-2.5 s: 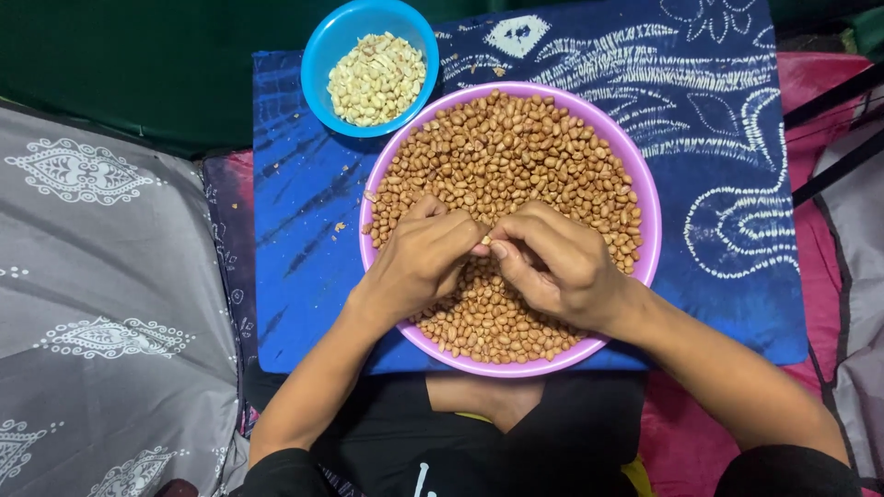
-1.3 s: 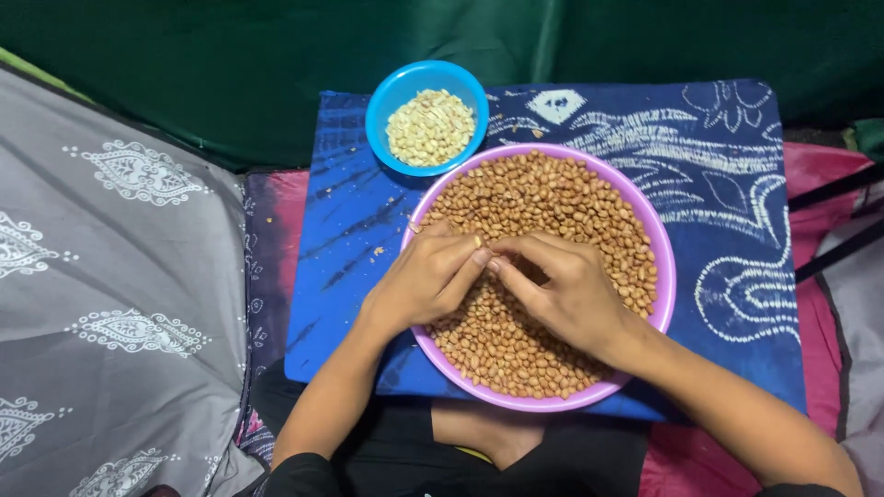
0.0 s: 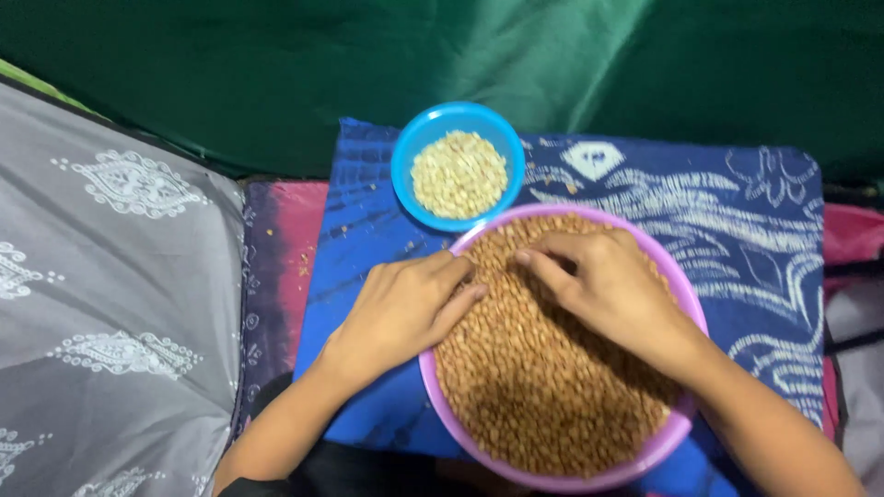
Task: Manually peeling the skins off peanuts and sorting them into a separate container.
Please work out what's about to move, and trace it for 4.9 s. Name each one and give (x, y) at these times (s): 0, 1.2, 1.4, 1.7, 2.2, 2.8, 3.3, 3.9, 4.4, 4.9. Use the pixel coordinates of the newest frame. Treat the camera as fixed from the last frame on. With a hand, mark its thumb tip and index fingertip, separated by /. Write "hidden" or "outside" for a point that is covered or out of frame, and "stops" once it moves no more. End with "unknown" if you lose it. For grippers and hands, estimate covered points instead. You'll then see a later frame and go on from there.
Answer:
left hand: (473, 291)/(462, 283) (513, 349)/(526, 336) (527, 363)/(525, 339) (524, 344)/(540, 334) (525, 342)/(541, 328) (538, 340)/(540, 330) (539, 339)/(541, 328) (541, 350)/(533, 338) (561, 372)/(566, 358) (560, 377)/(570, 377)
right hand: (533, 261)/(524, 265) (603, 345)/(575, 327) (598, 345)/(580, 328) (609, 337)/(592, 312) (588, 350)/(577, 330) (571, 342)/(560, 326) (570, 345)/(557, 326) (565, 353)/(554, 339) (595, 373)/(571, 368) (593, 370)/(576, 363)

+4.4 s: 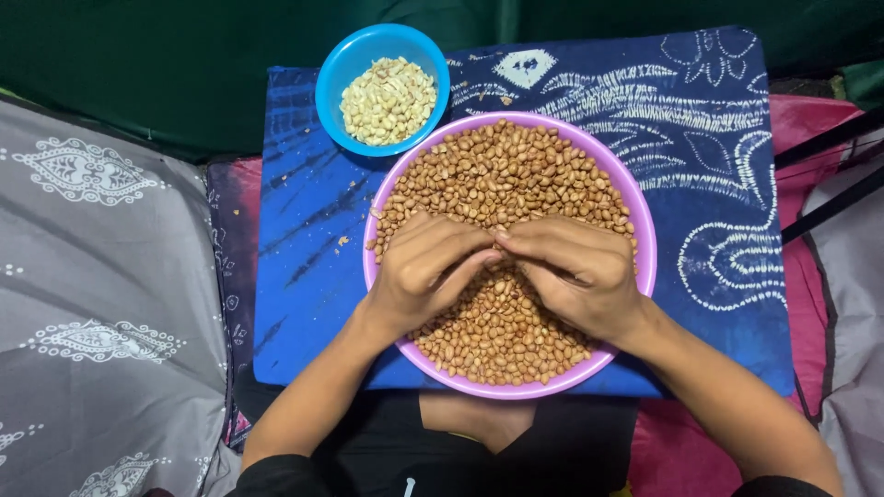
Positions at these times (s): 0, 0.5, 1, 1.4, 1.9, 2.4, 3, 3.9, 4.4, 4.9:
peanut: (497, 246) (502, 256) (508, 254) (509, 254) (508, 276) (510, 278) (512, 265) (510, 269) (501, 251) (499, 248)
left hand: (493, 253)/(498, 240) (491, 257)/(501, 255) (501, 261)/(505, 261) (499, 259)/(506, 259) (501, 275)/(507, 283) (504, 280)/(511, 281) (502, 270)/(512, 272) (504, 278)/(511, 276) (495, 254)/(501, 247) (490, 247)/(494, 236)
right hand: (528, 250)/(502, 247) (522, 244)/(508, 243) (525, 255)/(513, 263) (522, 258)/(533, 270) (518, 277)/(533, 298) (531, 278)/(521, 294) (526, 266)/(533, 288) (522, 267)/(512, 284) (515, 262)/(511, 246) (518, 257)/(508, 254)

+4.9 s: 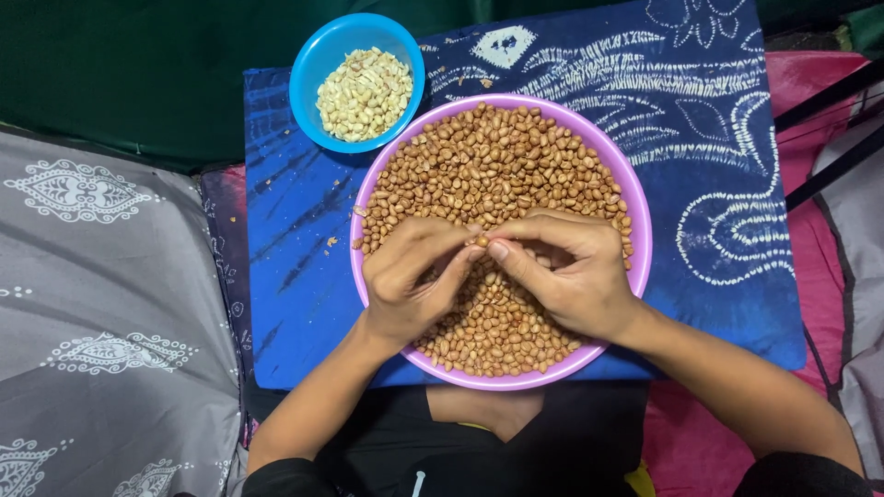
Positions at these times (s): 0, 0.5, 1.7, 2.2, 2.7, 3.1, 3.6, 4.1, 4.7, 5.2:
peanut: (481, 242) (489, 243) hidden hidden (483, 269) (486, 261) (483, 265) (486, 264) (484, 261) (487, 256)
left hand: (472, 241)/(474, 230) (482, 248)/(479, 248) (483, 234)/(485, 229) (473, 281)/(464, 269) (477, 275)/(469, 268) (472, 260)/(473, 260) (477, 275)/(473, 265) (475, 272)/(474, 267) (476, 266)/(465, 275) (485, 263)/(475, 270)
right hand: (500, 249)/(489, 247) (497, 239)/(489, 242) (512, 221)/(495, 227) (519, 281)/(508, 264) (511, 291)/(502, 275) (502, 272)/(495, 263) (502, 268)/(497, 273) (495, 267)/(497, 269) (492, 267)/(485, 267) (508, 253)/(484, 256)

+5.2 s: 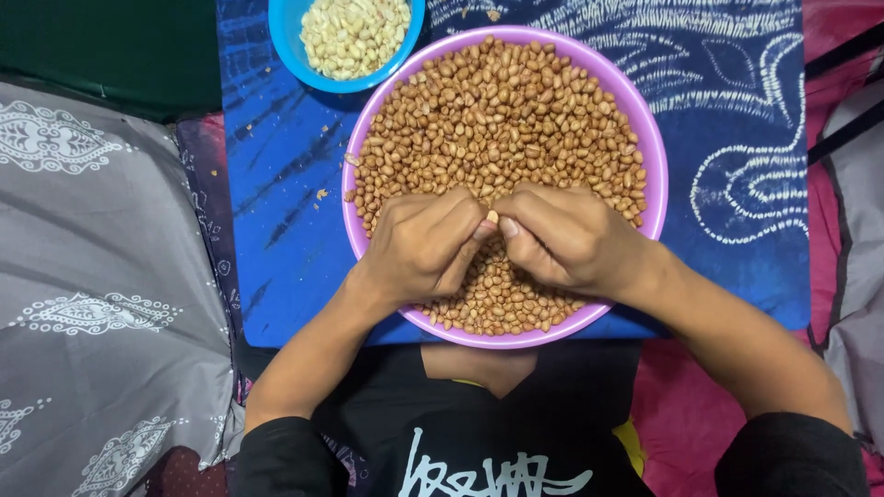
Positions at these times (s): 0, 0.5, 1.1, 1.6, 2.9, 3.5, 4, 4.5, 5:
right hand: (516, 213)/(489, 217) (507, 227)/(491, 225) (506, 227)/(502, 233) (498, 224)/(495, 222) (493, 233)/(513, 254) (506, 238)/(490, 214) (505, 213)/(496, 213) (508, 207)/(493, 207) (504, 219)/(490, 216)

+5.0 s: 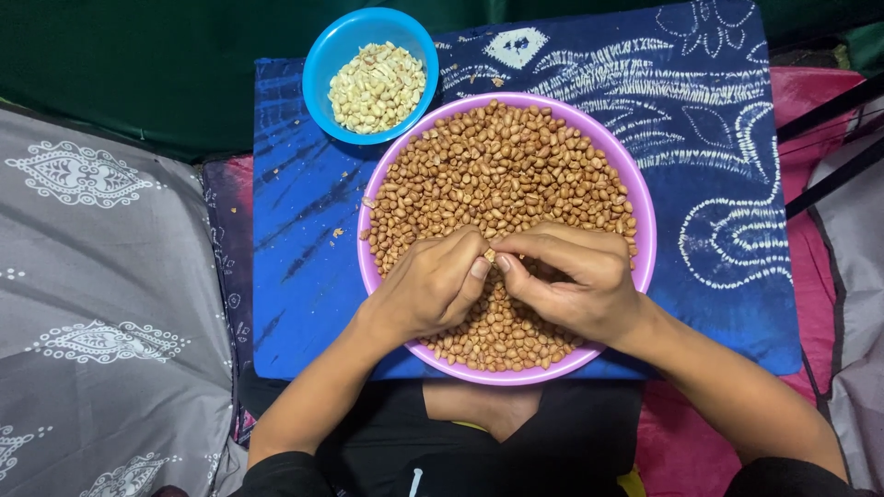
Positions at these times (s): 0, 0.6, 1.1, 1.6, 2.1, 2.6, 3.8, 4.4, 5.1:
right hand: (508, 257)/(495, 254) (504, 251)/(500, 251) (504, 258)/(498, 258) (507, 256)/(498, 257) (504, 257)/(493, 252) (530, 256)/(503, 255) (504, 249)/(493, 243) (517, 256)/(489, 243) (506, 261)/(486, 258)

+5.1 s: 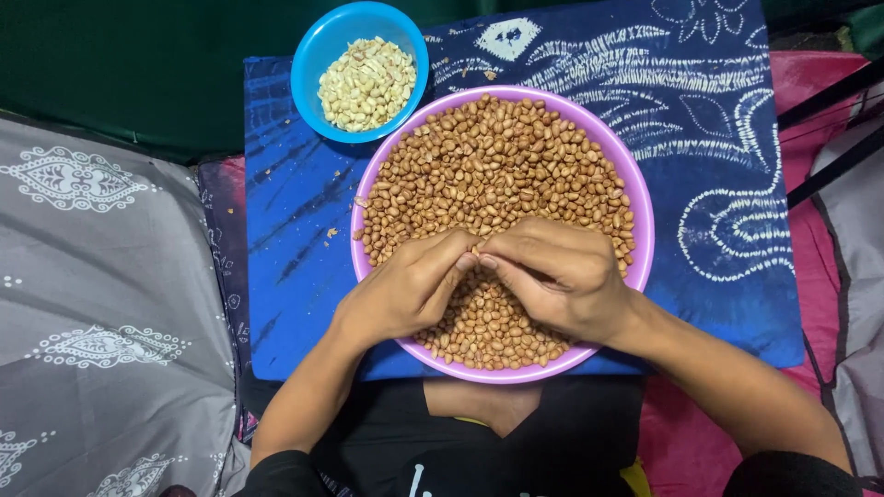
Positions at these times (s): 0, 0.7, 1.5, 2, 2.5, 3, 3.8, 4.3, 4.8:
peanut: (475, 251) (480, 254) (492, 266) (485, 259) (486, 255) (486, 254) (491, 257) (490, 257) (488, 251)
left hand: (468, 252)/(478, 260) (472, 256)/(463, 273) (484, 272)/(477, 285) (481, 266)/(477, 273) (479, 260)/(496, 262) (483, 260)/(500, 257) (491, 266)/(495, 266) (483, 260)/(498, 260) (477, 252)/(495, 240)
right hand: (501, 256)/(480, 253) (503, 257)/(484, 257) (504, 260)/(489, 252) (499, 255)/(491, 253) (508, 249)/(490, 244) (506, 254)/(491, 251) (503, 258)/(497, 253) stops

